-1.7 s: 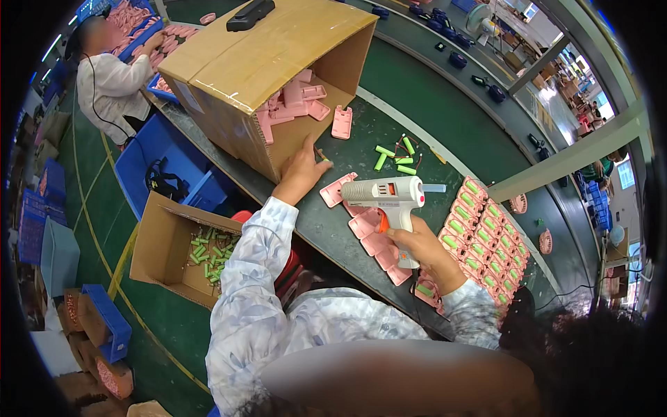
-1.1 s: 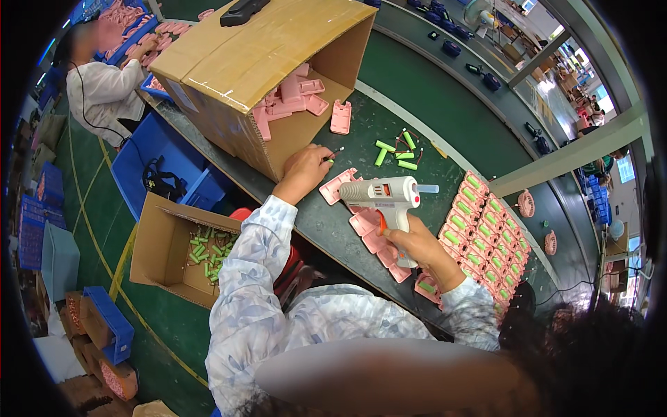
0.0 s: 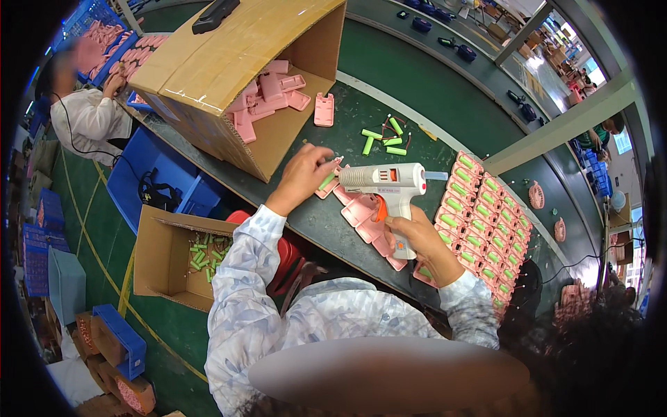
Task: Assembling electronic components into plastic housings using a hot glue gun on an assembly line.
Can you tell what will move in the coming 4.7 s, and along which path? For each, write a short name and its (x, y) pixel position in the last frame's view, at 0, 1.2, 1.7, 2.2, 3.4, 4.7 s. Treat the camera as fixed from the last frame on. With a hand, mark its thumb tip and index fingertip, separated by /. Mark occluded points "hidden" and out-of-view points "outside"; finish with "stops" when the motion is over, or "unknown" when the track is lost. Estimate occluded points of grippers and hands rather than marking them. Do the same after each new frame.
white hot glue gun: (391, 186) (400, 195) (405, 203) (405, 203) (410, 203) (413, 228)
green battery with wire: (372, 134) (365, 130) (347, 139) (346, 142) (349, 187) (349, 187)
green battery with wire: (368, 145) (368, 145) (368, 145) (368, 145) (366, 147) (357, 203)
left hand: (329, 164)/(330, 155) (349, 128)/(353, 126) (344, 137)/(348, 125) (347, 129)/(346, 128) (365, 145)/(361, 136) (365, 192)/(366, 191)
right hand: (387, 218)/(381, 216) (396, 230)/(387, 226) (402, 237)/(395, 232) (401, 234)/(394, 233) (403, 235)/(396, 237) (407, 261)/(404, 262)

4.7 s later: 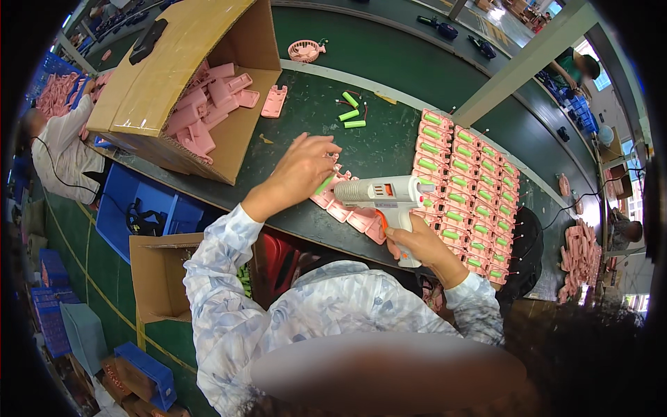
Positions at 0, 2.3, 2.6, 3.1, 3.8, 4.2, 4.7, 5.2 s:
white hot glue gun: (387, 197) (405, 213) (408, 215) (410, 218) (407, 215) (406, 217) (415, 231) (425, 229)
green battery with wire: (349, 115) hidden (324, 158) (332, 176) (344, 203) stops
left hand: (329, 171)/(330, 170) (295, 126)/(292, 119) (328, 141)/(325, 140) (349, 194)/(347, 190) (337, 122)/(333, 119) (341, 119)/(335, 115) (296, 131)/(287, 120) (294, 132)/(291, 126)
right hand: (387, 233)/(385, 234) (403, 249)/(398, 250) (406, 249)/(395, 246) (406, 252)/(397, 245) (403, 249)/(397, 249) (401, 251)/(393, 248) (415, 269)/(405, 261) (419, 263)/(408, 255)

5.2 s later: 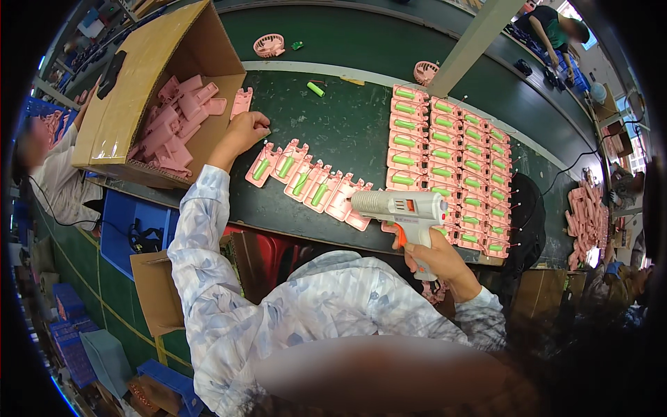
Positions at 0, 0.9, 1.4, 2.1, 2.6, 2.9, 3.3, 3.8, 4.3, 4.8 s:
white hot glue gun: (407, 210) (409, 212) (407, 209) (408, 212) (401, 218) (417, 228) (418, 229) (419, 229) (424, 230) (421, 222)
green battery with wire: (316, 89) (316, 89) (316, 89) (316, 89) (300, 94) (290, 97) (326, 163) (359, 212) stops
left hand: (267, 132)/(264, 126) (343, 194)/(338, 190) (334, 167)/(338, 163) (298, 99)/(293, 97) (318, 100)/(307, 94) (287, 99)/(287, 90) (322, 151)/(328, 147) (357, 201)/(358, 199) (360, 201)/(360, 198) (348, 230)/(350, 223)
right hand: (405, 247)/(394, 239) (407, 248)/(395, 236) (404, 247)/(392, 231) (403, 249)/(393, 241) (398, 256)/(387, 245) (415, 264)/(406, 257) (416, 265)/(410, 261) (414, 265)/(409, 262) (419, 265)/(409, 258) (415, 256)/(407, 254)

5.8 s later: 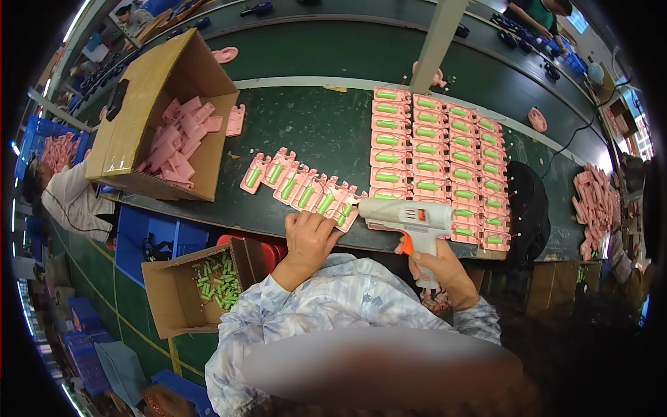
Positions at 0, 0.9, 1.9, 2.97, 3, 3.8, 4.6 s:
white hot glue gun: (415, 219) (379, 203) (378, 204) (380, 193) (379, 193) (385, 179) (411, 187)
green battery with wire: (252, 177) (264, 162) (278, 138) (331, 102) (331, 102) (326, 88) (339, 94)
green battery with wire: (275, 173) (280, 166) (287, 151) (329, 118) (329, 118) (329, 103) (337, 109)
green battery with wire: (289, 188) (291, 180) (297, 167) (332, 134) (332, 134) (338, 116) (339, 124)
green battery with wire: (305, 196) (307, 189) (308, 181) (314, 162) (314, 163) (338, 135) (338, 135)
green battery with wire: (325, 203) (325, 199) (324, 195) (327, 178) (327, 178) (338, 154) (338, 154)
green battery with wire: (344, 214) (341, 209) (341, 206) (341, 192) (341, 193) (342, 175) (342, 175)
pink plastic housing: (254, 174) (265, 160) (280, 137) (334, 102) (334, 102) (330, 88) (342, 94)
pink plastic housing: (277, 170) (281, 164) (290, 149) (332, 117) (332, 117) (333, 102) (340, 109)
pink plastic housing: (291, 185) (293, 177) (300, 165) (337, 133) (337, 133) (342, 115) (343, 124)
pink plastic housing: (308, 193) (309, 188) (310, 179) (318, 160) (317, 161) (343, 134) (343, 134)
pink plastic housing: (328, 200) (326, 199) (326, 194) (328, 178) (328, 178) (339, 154) (339, 154)
pink plastic housing: (346, 212) (344, 211) (342, 208) (342, 192) (342, 193) (346, 176) (346, 176)
left hand: (336, 233)/(333, 222) (270, 186)/(255, 146) (281, 179)/(272, 124) (296, 155)/(286, 141) (297, 154)/(288, 140) (306, 83)/(306, 80) (330, 79)/(331, 78)
right hand: (413, 253)/(402, 242) (377, 233)/(365, 216) (368, 235)/(361, 213) (365, 220)/(364, 199) (364, 220)/(362, 199) (364, 204)/(364, 179) (392, 212)/(387, 184)

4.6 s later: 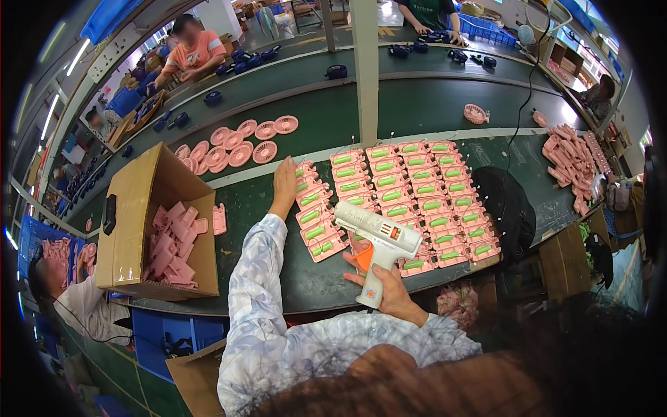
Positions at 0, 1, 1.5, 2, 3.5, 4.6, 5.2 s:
white hot glue gun: (384, 238) (414, 225) (421, 220) (409, 219) (380, 224) (376, 234) (376, 236)
pink plastic housing: (219, 219) (219, 219) (219, 219) (219, 219) (219, 219) (219, 219) (298, 278)
pink plastic housing: hidden hidden hidden hidden hidden (280, 239) (278, 265)
bunch of pink plastic housings: hidden hidden hidden hidden (207, 228) (238, 249) (238, 249)
left hand: (289, 161)/(290, 158) (292, 181)/(289, 172) (330, 264)/(297, 225) (328, 254)/(303, 224) (218, 221)/(199, 221) (279, 251)/(285, 242) (288, 286)/(282, 279)
right hand: (373, 265)/(363, 242) (403, 256)/(389, 230) (408, 252)/(396, 226) (398, 252)/(384, 228) (374, 257)/(360, 237) (371, 266)/(357, 244) (371, 272)/(357, 250)

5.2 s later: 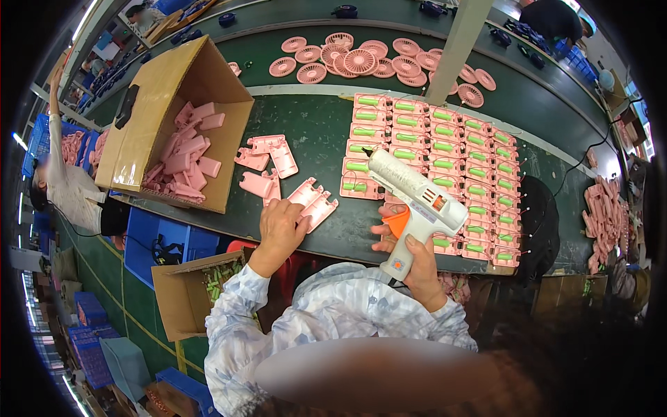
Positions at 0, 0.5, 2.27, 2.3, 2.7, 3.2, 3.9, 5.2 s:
white hot glue gun: (422, 201) (415, 209) (398, 210) (399, 210) (397, 207) (398, 206) (422, 241) (404, 245)
pink plastic housing: (318, 213) (358, 235) (353, 240) stops
pink plastic housing: (303, 195) (345, 218) stops
bunch of green batteries: hidden hidden hidden hidden (236, 271) (204, 269) (317, 181) (317, 181)
left hand: (306, 219)/(302, 210) (343, 237)/(336, 233) (245, 247)/(241, 245) (244, 247)/(241, 244) (230, 262)/(229, 260) (188, 265)/(189, 265) (283, 180)/(282, 166) (348, 214)/(347, 210)
right hand: (405, 237)/(396, 207) (404, 245)/(387, 220) (389, 251)/(379, 224) (389, 250)/(380, 224) (389, 247)/(376, 220) (392, 247)/(376, 222) (415, 276)/(407, 250) (398, 278)/(393, 270)

